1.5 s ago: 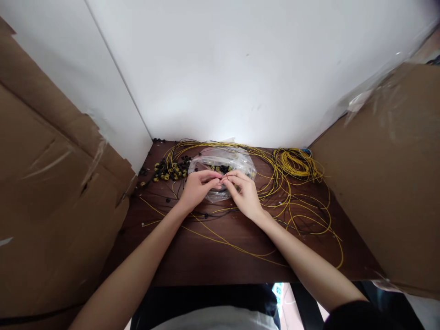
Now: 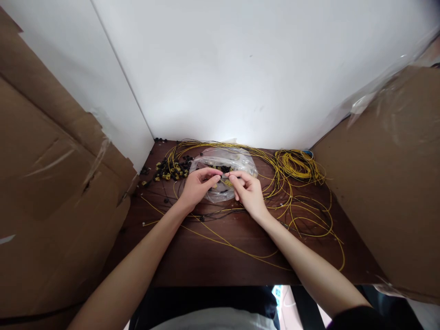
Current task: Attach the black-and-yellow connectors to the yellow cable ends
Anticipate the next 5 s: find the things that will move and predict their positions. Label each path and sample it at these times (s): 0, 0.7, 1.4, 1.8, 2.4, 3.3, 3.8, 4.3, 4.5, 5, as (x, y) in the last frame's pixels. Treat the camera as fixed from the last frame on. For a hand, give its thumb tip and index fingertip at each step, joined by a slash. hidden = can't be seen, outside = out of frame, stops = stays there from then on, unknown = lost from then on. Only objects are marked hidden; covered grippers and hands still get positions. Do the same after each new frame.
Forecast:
right hand: (231, 176)/(225, 176) (225, 182)/(222, 187) (228, 181)/(227, 189) (228, 182)/(227, 190) (228, 181)/(227, 189) (230, 184)/(230, 191) stops

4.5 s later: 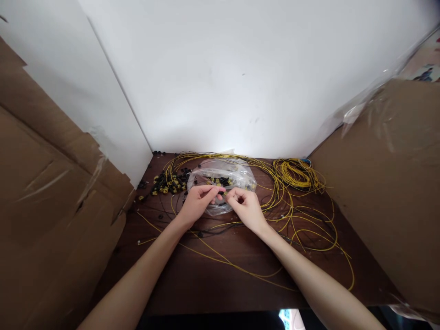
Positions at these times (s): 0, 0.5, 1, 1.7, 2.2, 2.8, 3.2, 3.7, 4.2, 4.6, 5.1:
thin black cable: (226, 192) (226, 192) (226, 192) (225, 192) (224, 191) (226, 192) (226, 192) (225, 190) (226, 191) (215, 189) (214, 190)
left hand: (221, 188)/(227, 190) (224, 192)/(228, 190) (224, 196)/(228, 190) (224, 195)/(228, 190) (221, 190)/(224, 185) (223, 194)/(227, 188) (224, 195)/(230, 190) (222, 191)/(225, 186) (224, 194)/(227, 188) stops
right hand: (229, 198)/(229, 205) (229, 197)/(230, 205) (227, 193)/(230, 203) (227, 193)/(227, 197) (226, 192)/(225, 192) (227, 194)/(228, 198) (226, 194)/(228, 199) (226, 193)/(226, 195) (229, 193)/(229, 197) (230, 195)/(230, 199) (230, 199)/(230, 202)

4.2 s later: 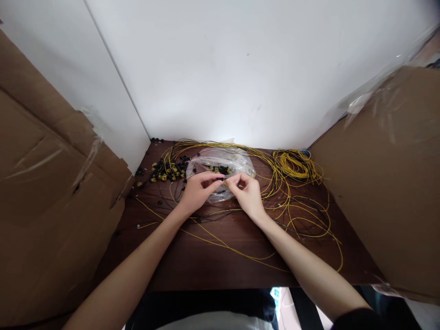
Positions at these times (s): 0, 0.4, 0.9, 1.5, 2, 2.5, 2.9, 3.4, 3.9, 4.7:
thin black cable: (224, 179) (214, 177) (213, 177) (211, 176) (211, 173) (212, 172) (213, 174) (224, 178) stops
left hand: (222, 182)/(225, 177) (223, 183)/(226, 179) (223, 184)/(229, 180) (223, 183)/(227, 178) (223, 181)/(225, 176) (223, 181)/(225, 176) (223, 183)/(226, 179) (221, 178)/(223, 179) (223, 179)/(225, 179) (224, 181)/(222, 195)
right hand: (228, 181)/(228, 185) (228, 183)/(229, 187) (228, 187)/(228, 190) (228, 184)/(227, 187) (227, 180)/(224, 181) (227, 180)/(230, 175) (225, 181)/(228, 178) (227, 179)/(228, 178) (223, 183)/(224, 182) (227, 179)/(226, 184)

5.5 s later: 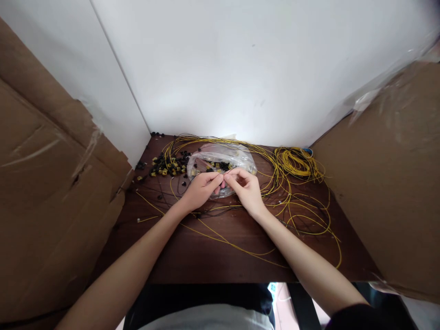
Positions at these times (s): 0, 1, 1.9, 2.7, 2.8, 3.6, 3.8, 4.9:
thin black cable: (225, 174) (227, 174) (235, 171) (228, 174) stops
right hand: (225, 176)/(225, 179) (234, 169)/(233, 173) (254, 160)/(254, 167) (225, 177)/(224, 178) (227, 175)/(226, 177) (227, 175)/(225, 175) (232, 171)/(231, 171) (229, 173)/(228, 171)

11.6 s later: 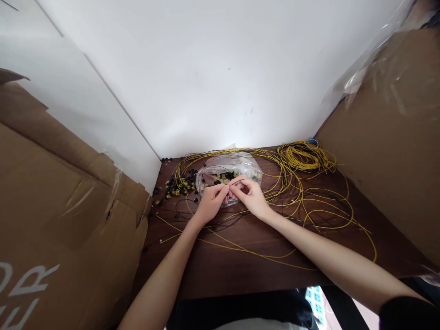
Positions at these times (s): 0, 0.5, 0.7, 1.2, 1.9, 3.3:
left hand: (229, 187)/(231, 199) (229, 185)/(231, 197) (229, 185)/(231, 197) (230, 186)/(233, 196) (231, 185)/(233, 190) (230, 185)/(233, 192)
right hand: (229, 186)/(228, 190) (232, 182)/(231, 183) (233, 182)/(232, 183) (235, 179)/(233, 179) (233, 181)/(232, 182) (236, 178)/(235, 180)

